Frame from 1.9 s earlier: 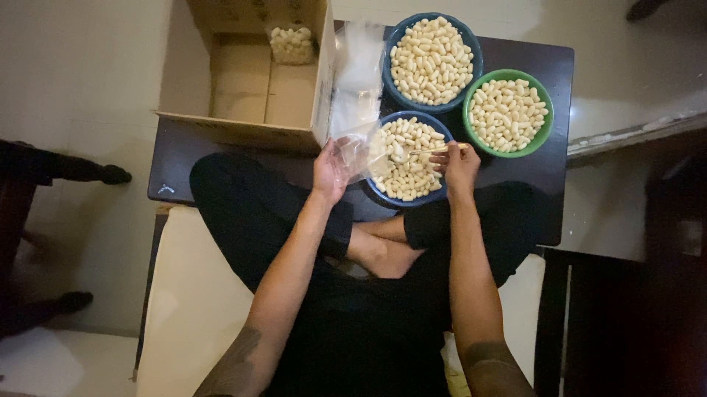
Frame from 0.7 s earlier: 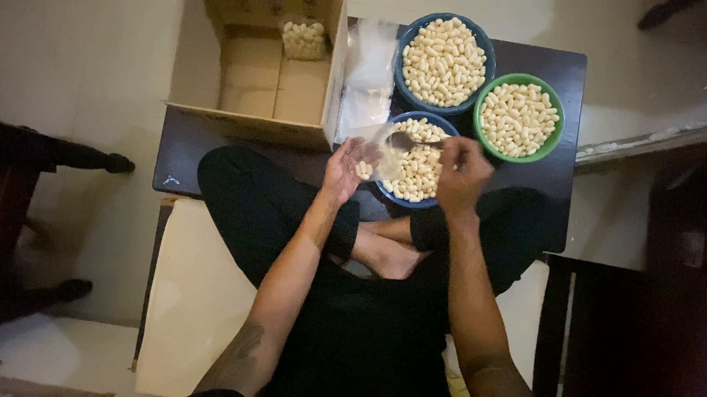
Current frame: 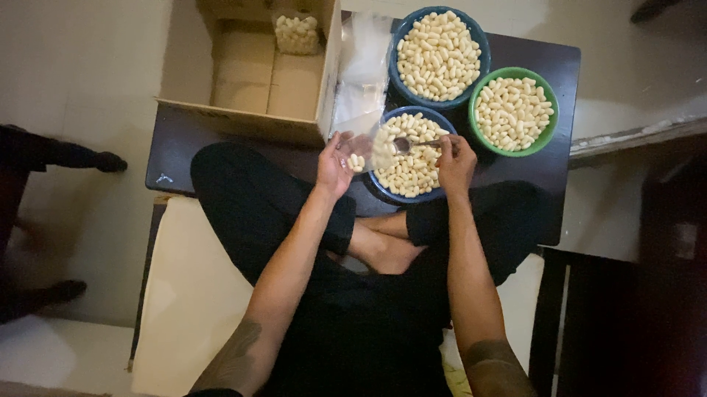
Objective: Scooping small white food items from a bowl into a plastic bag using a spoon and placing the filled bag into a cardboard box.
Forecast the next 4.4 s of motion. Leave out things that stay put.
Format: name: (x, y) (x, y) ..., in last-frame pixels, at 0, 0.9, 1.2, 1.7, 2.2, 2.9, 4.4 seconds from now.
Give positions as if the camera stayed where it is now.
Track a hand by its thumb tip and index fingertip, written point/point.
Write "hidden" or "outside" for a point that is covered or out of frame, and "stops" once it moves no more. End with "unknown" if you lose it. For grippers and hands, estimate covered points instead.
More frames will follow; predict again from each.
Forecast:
metal spoon: (423, 143) (418, 146) (423, 147) (436, 138) (387, 143) (441, 135) (434, 135)
right hand: (446, 139)/(441, 140) (435, 139)/(432, 140) (444, 141)/(443, 142) (468, 136)/(461, 141) (405, 136)/(403, 138) (466, 132)/(462, 133) (467, 129)/(462, 133)

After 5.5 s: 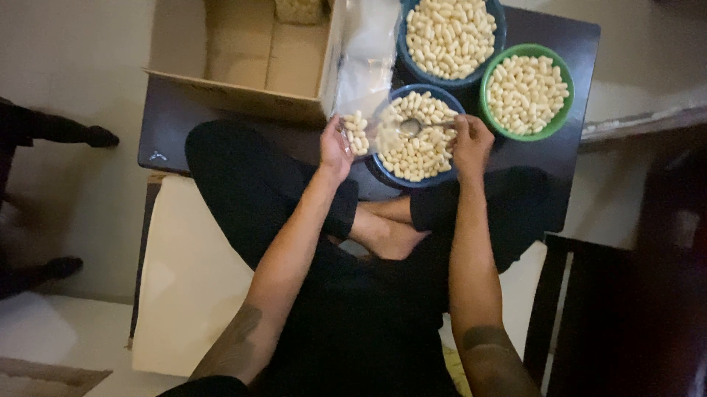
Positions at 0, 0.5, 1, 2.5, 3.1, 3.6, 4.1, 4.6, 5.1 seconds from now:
metal spoon: (433, 126) (429, 131) (434, 128) (425, 119) (426, 129) (434, 126) (448, 115) (430, 120) (439, 126)
left hand: (336, 110)/(353, 118) (335, 109)/(355, 118) (331, 109)/(349, 115) (349, 112)/(371, 116) (340, 108)/(355, 118) (337, 105)/(353, 120) (339, 109)/(355, 117) (340, 109)/(358, 111) (334, 111)/(353, 108)
right hand: (460, 118)/(456, 120) (443, 126)/(441, 130) (461, 122)/(457, 124) (458, 119)/(452, 120) (446, 123)/(442, 124) (465, 122)/(460, 123) (485, 110)/(479, 113) (456, 111)/(450, 114) (456, 120)/(453, 123)

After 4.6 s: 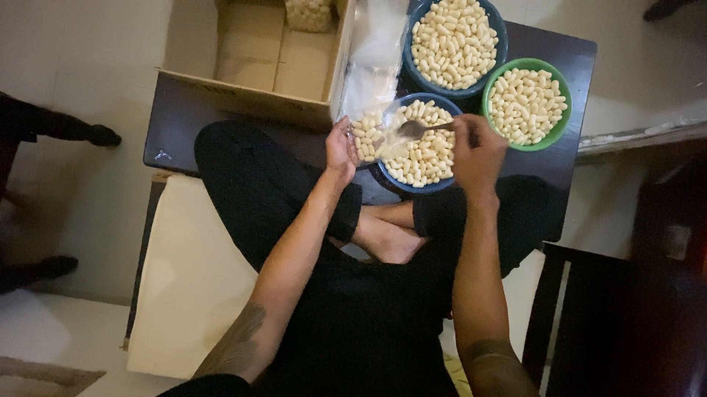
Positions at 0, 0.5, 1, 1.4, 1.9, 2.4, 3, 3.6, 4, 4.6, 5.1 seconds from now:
metal spoon: (436, 127) (442, 134) (441, 135) (443, 133) (451, 133) (427, 131) (441, 135) (435, 137) (460, 132) (434, 121) (464, 122)
right hand: (461, 119)/(456, 122) (460, 129)/(456, 131) (468, 129)/(465, 133) (474, 130)/(471, 131) (485, 129)/(480, 134) (447, 120)/(442, 126) (468, 131)/(464, 132) (464, 132)/(459, 136) (496, 131)/(490, 132) (452, 114)/(446, 117) (491, 120)/(487, 120)

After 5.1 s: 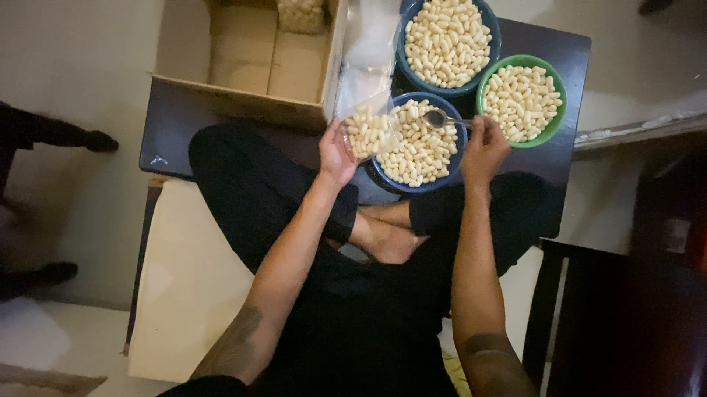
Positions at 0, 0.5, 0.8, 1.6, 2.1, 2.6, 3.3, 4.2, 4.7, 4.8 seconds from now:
metal spoon: (455, 120) (432, 127) (436, 128) (428, 132) (419, 138) (423, 138) (427, 117) (427, 139) (435, 134) (438, 133)
right hand: (482, 118)/(478, 118) (457, 125)/(452, 127) (463, 126)/(459, 127) (455, 128)/(451, 131) (439, 130)/(437, 133) (447, 130)/(444, 133) (453, 113)/(447, 114) (445, 134)/(441, 137) (461, 129)/(458, 130) (463, 129)/(460, 131)

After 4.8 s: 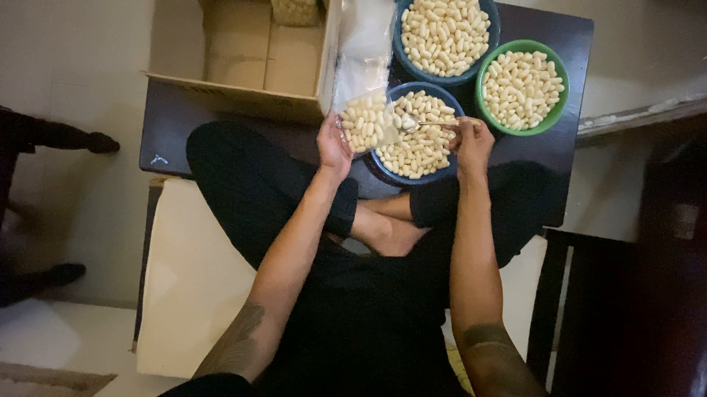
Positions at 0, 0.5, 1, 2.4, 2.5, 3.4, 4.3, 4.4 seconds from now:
metal spoon: (437, 124) (442, 125) (423, 117) (430, 127) (433, 126) (443, 118) (463, 103) (457, 109)
small clear plastic bag: (367, 122) (375, 127) (379, 128) (347, 124) (351, 125) (372, 129) (361, 125) (359, 125)
left hand: (329, 110)/(348, 105) (338, 115)/(356, 111) (336, 110)/(366, 110) (336, 115)/(355, 120) (339, 112)/(357, 118) (357, 109)/(364, 117) (344, 102)/(362, 107) (341, 101)/(360, 106)
right hand: (463, 119)/(461, 120) (474, 114)/(469, 118) (443, 98)/(437, 108) (454, 118)/(449, 120) (456, 117)/(451, 120) (484, 109)/(478, 114) (504, 98)/(494, 101) (491, 101)/(484, 103)

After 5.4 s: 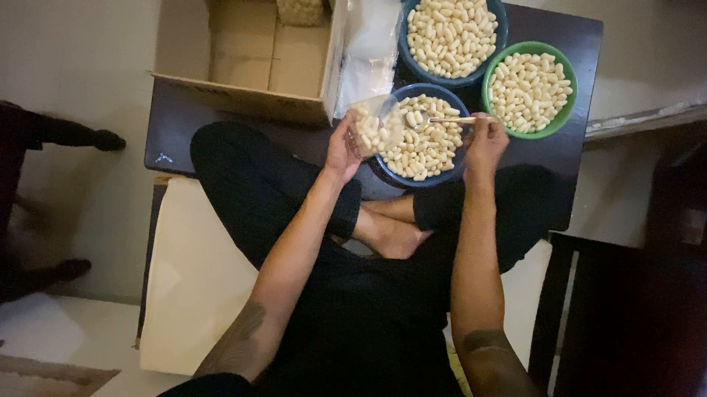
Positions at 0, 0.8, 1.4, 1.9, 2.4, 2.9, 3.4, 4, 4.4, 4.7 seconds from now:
metal spoon: (449, 119) (429, 112) (447, 126) (443, 127) (459, 123) (429, 116) (430, 118) (429, 132) (435, 127) (458, 121)
right hand: (482, 114)/(475, 117) (471, 107)/(459, 107) (462, 119)/(458, 120) (469, 122)/(465, 123) (495, 120)/(489, 123) (463, 110)/(456, 113) (465, 117)/(456, 116) (451, 121)/(446, 124) (467, 118)/(461, 121) (494, 116)/(486, 119)

